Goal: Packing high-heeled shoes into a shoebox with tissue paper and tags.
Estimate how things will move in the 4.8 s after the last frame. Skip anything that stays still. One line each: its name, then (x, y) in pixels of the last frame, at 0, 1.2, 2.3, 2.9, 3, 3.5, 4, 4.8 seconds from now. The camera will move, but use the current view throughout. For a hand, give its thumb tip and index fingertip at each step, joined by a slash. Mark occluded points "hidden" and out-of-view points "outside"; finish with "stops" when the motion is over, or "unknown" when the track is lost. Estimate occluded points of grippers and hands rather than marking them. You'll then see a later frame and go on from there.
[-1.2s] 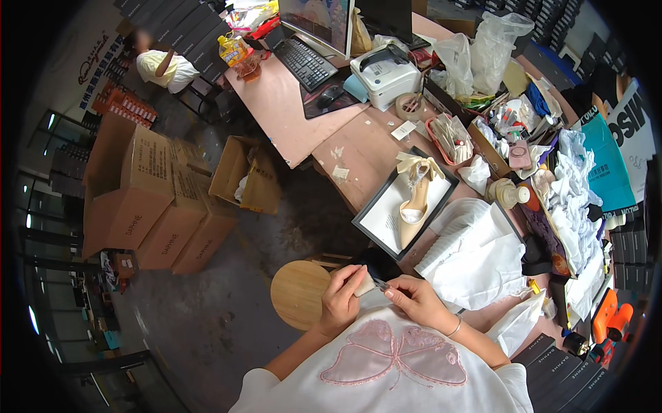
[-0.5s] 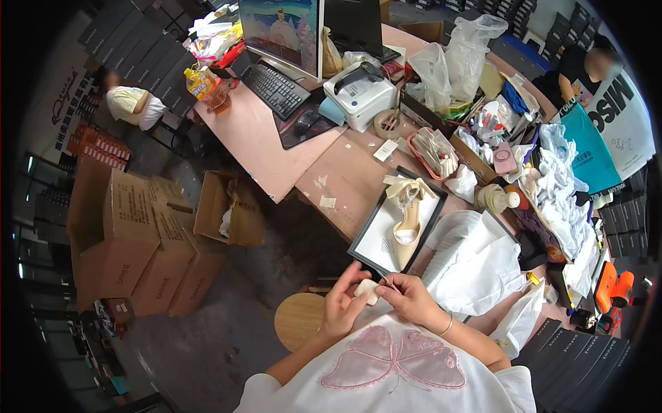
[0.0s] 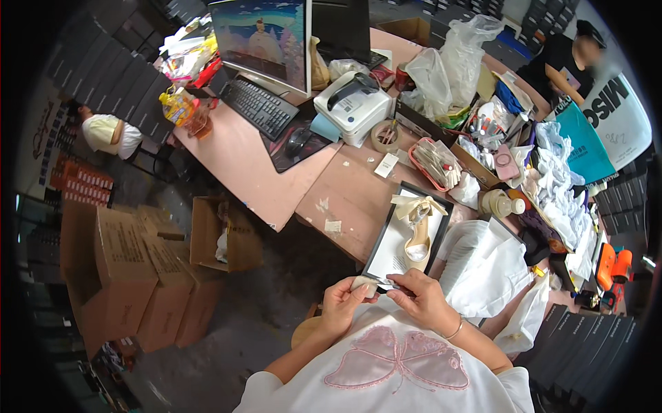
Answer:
beige satin high-heeled shoe: (418, 235) (418, 235) (418, 235) (418, 235) (418, 235) (411, 242) (442, 263) (442, 255)
small off-white eraser block: (363, 286) (351, 275) (342, 265) (398, 276) (418, 285) (483, 305) (483, 308) (489, 283)
small metal scissors: (385, 284) (366, 269) (390, 136) (396, 140) stops
left hand: (365, 287)/(372, 284) (355, 279)/(361, 277) (342, 263)/(346, 256) (392, 261)/(393, 249) (395, 256)/(391, 239) (410, 221)/(420, 224) (444, 241)/(447, 240) (450, 258)/(438, 234)
right hand: (392, 294)/(392, 278) (374, 282)/(376, 270) (395, 143)/(398, 133) (405, 272)/(408, 261) (422, 285)/(423, 277) (483, 307)/(484, 300) (484, 312)/(479, 301) (492, 285)/(485, 277)

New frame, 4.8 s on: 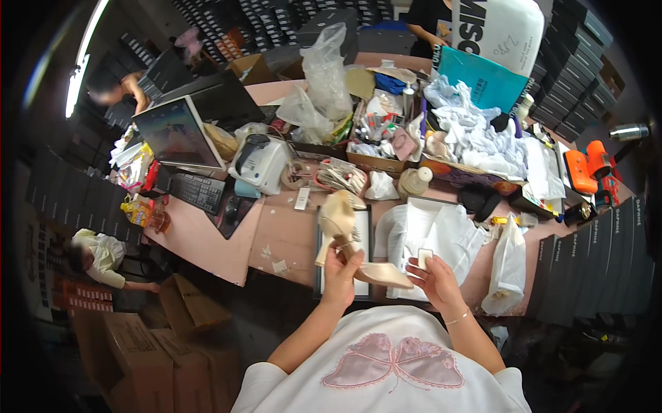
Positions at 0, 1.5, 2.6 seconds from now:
beige satin high-heeled shoe: (355, 253) (379, 241) (355, 298)
small off-white eraser block: (425, 258) (416, 246) hidden
left hand: (362, 253)/(347, 237) (372, 240)/(384, 232) (375, 306)/(371, 287)
right hand: (429, 259)/(419, 255) (418, 249)/(407, 245) (407, 322)/(413, 313)

